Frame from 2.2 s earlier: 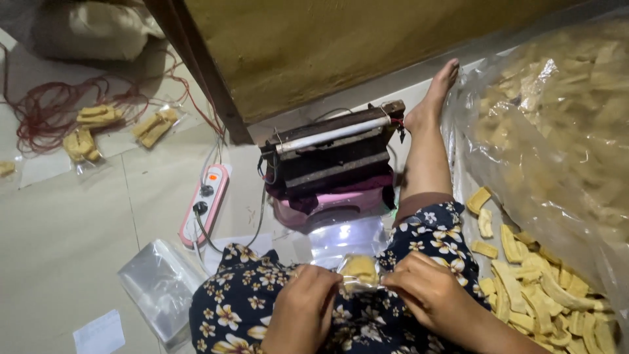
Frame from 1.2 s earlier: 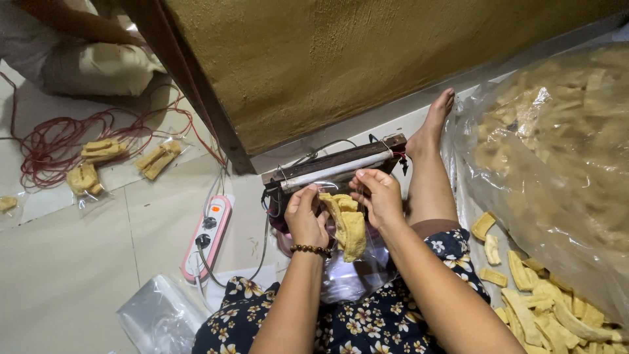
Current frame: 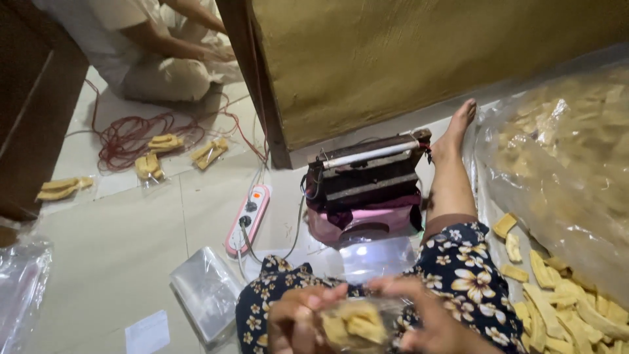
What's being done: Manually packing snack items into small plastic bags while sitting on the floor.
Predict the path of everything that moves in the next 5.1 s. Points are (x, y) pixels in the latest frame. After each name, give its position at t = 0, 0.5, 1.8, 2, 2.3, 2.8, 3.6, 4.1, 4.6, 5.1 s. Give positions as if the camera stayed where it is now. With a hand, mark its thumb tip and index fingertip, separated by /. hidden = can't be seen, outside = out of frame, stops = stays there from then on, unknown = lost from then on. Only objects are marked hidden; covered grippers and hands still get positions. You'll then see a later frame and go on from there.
small clear bag of yellow snacks: (354, 325) hidden hidden hidden hidden hidden (210, 140) stops
small clear plastic bag: hidden hidden hidden hidden (439, 338) (427, 302) (406, 311) (398, 294) (406, 325) (398, 310)
handful of yellow snack strips: hidden hidden (529, 296) (563, 302) (566, 298) (536, 285) (455, 302) (507, 267) (450, 277) (412, 292)
left hand: (314, 315)/(310, 305) outside (350, 266)/(348, 251) (361, 271)/(365, 265) outside/(444, 350) (411, 313)/(415, 308) (406, 321)/(398, 301) (372, 293)/(370, 275) (394, 306)/(405, 298) (390, 311)/(401, 277)
right hand: (397, 321)/(380, 300) outside/(373, 351) (532, 311)/(539, 291) (557, 299)/(563, 285) (564, 296)/(570, 284) (528, 300)/(550, 295) (458, 325)/(433, 274) (493, 274)/(502, 234) (431, 299)/(449, 285) (415, 300)/(393, 274)

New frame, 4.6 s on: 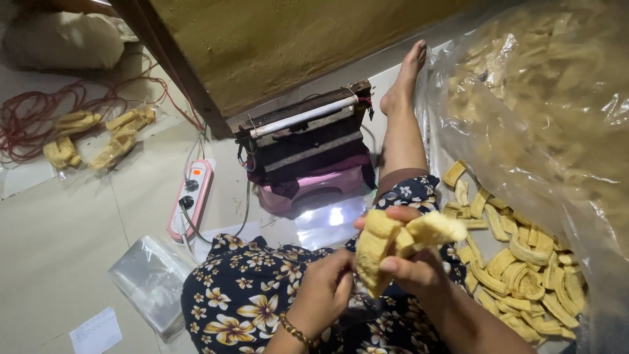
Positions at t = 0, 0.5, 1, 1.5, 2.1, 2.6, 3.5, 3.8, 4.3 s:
small clear plastic bag: (360, 293) (351, 280) (347, 269) (343, 262) (371, 319) (379, 318) (348, 275) (361, 269) (361, 269)
handful of yellow snack strips: (395, 244) (359, 262) (359, 261) (344, 257) hidden hidden hidden hidden hidden
small yellow snack piece: hidden hidden hidden hidden hidden hidden (494, 225) (476, 202) (365, 259)
left hand: (347, 275)/(358, 266) (343, 282)/(353, 246) (341, 272)/(351, 237) (337, 289)/(330, 231) (369, 341)/(359, 283) (376, 324)/(380, 288) (359, 288)/(337, 236) (363, 296)/(352, 241) (369, 297)/(357, 248)
right hand: (379, 267)/(391, 254) (362, 270)/(341, 246) (351, 272)/(343, 220) (388, 254)/(375, 239) (381, 291)/(382, 288) (394, 305)/(386, 295) (500, 237)/(503, 224) (475, 215)/(480, 199) (392, 261)/(380, 249)

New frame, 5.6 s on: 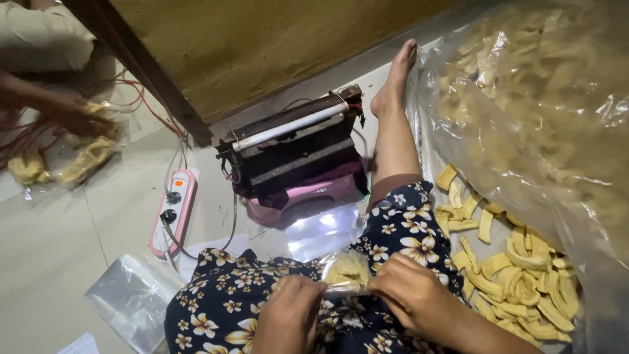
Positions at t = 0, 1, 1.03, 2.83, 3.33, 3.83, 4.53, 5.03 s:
small clear plastic bag: (346, 272) (315, 182) (316, 182) hidden hidden (366, 336) hidden hidden
left hand: (321, 298)/(324, 288) (277, 155)/(278, 155) (277, 155)/(278, 155) unknown
right hand: (379, 291)/(370, 288) (327, 138)/(327, 139) (327, 138)/(327, 139) outside/(365, 352) (395, 196)/(407, 198) (421, 46)/(422, 50) (432, 38)/(429, 42) (437, 41)/(432, 45)

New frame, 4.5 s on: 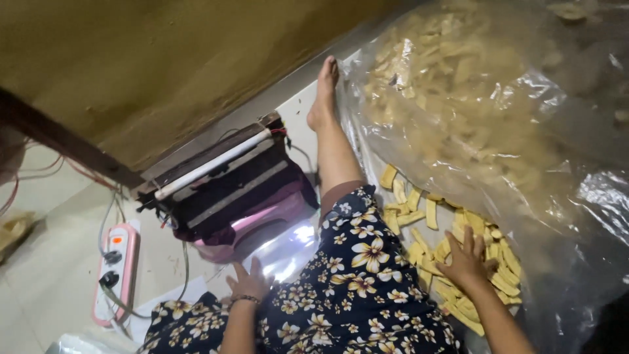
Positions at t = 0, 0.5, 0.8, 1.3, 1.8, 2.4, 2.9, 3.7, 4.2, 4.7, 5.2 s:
small clear plastic bag: hidden hidden (277, 289) (314, 303) (265, 324) (289, 328) (333, 305) (296, 310) (281, 291) (280, 291) (316, 331)
handful of yellow snack strips: hidden hidden hidden hidden (439, 214) (432, 217) (370, 267) (311, 290) (310, 277) (293, 291) hidden
left hand: (273, 276)/(256, 256) (254, 272)/(251, 251) (275, 294)/(257, 268) (312, 318)/(310, 288) (237, 335)/(236, 321) (255, 335)/(268, 324) (322, 312)/(321, 281) (297, 306)/(288, 275) (293, 308)/(279, 274) (297, 310)/(287, 269) (309, 335)/(309, 288)
right hand: (332, 59)/(336, 61) (338, 61)/(339, 63) (339, 61)/(340, 64) (339, 58)/(341, 59) (339, 57)/(340, 58) (334, 67)/(337, 66) (319, 76)/(320, 75) (324, 290)/(306, 283) (317, 299)/(314, 256) (331, 307)/(303, 295) (318, 286)/(314, 284)

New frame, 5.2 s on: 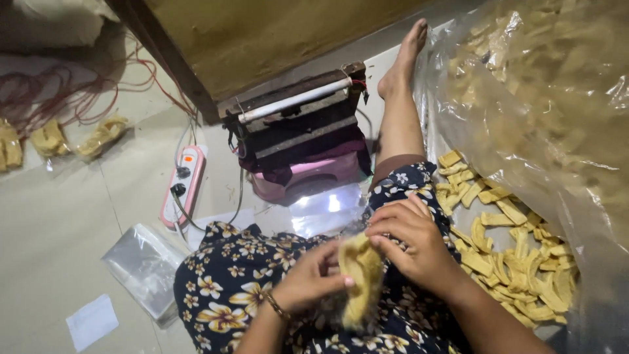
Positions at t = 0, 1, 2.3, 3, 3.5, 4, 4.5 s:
small clear plastic bag: (360, 280) (365, 307) (357, 271) (371, 309) (371, 273) (367, 265) (350, 253)
left hand: (352, 282)/(358, 243) (374, 317)/(368, 279) (361, 280)/(350, 237) (384, 294)/(373, 254) (379, 294)/(369, 245) (339, 278)/(338, 281) (318, 260)/(318, 249)
right hand: (373, 240)/(369, 238) (459, 202)/(463, 190) (456, 202)/(458, 185) (383, 269)/(374, 265) (400, 261)/(397, 261) (405, 261)/(404, 267) (374, 255)/(368, 249)

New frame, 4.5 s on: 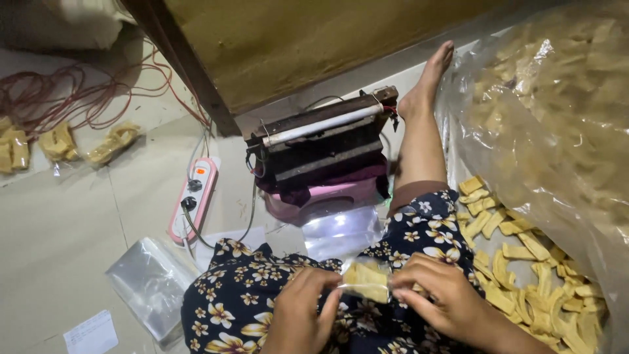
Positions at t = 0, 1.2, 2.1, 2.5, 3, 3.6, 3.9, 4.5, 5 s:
small clear plastic bag: (365, 280) (338, 183) (335, 300) (310, 332) (304, 338) (114, 161) stops
small clear plastic bag: hidden hidden hidden hidden hidden hidden hidden (324, 267) (356, 284)
left hand: (337, 294)/(338, 282) (301, 151)/(302, 150) (312, 293)/(315, 288) outside/(282, 278) outside/(284, 310) (329, 247)/(324, 233) (331, 260)/(316, 235) (319, 257)/(303, 229) (357, 297)/(363, 286)
right hand: (398, 294)/(392, 287) (354, 136)/(354, 135) (348, 281)/(336, 281) (348, 309)/(320, 322) outside/(323, 340) (469, 246)/(469, 231) (473, 305)/(484, 275) (512, 269)/(513, 259) (520, 267)/(525, 234)

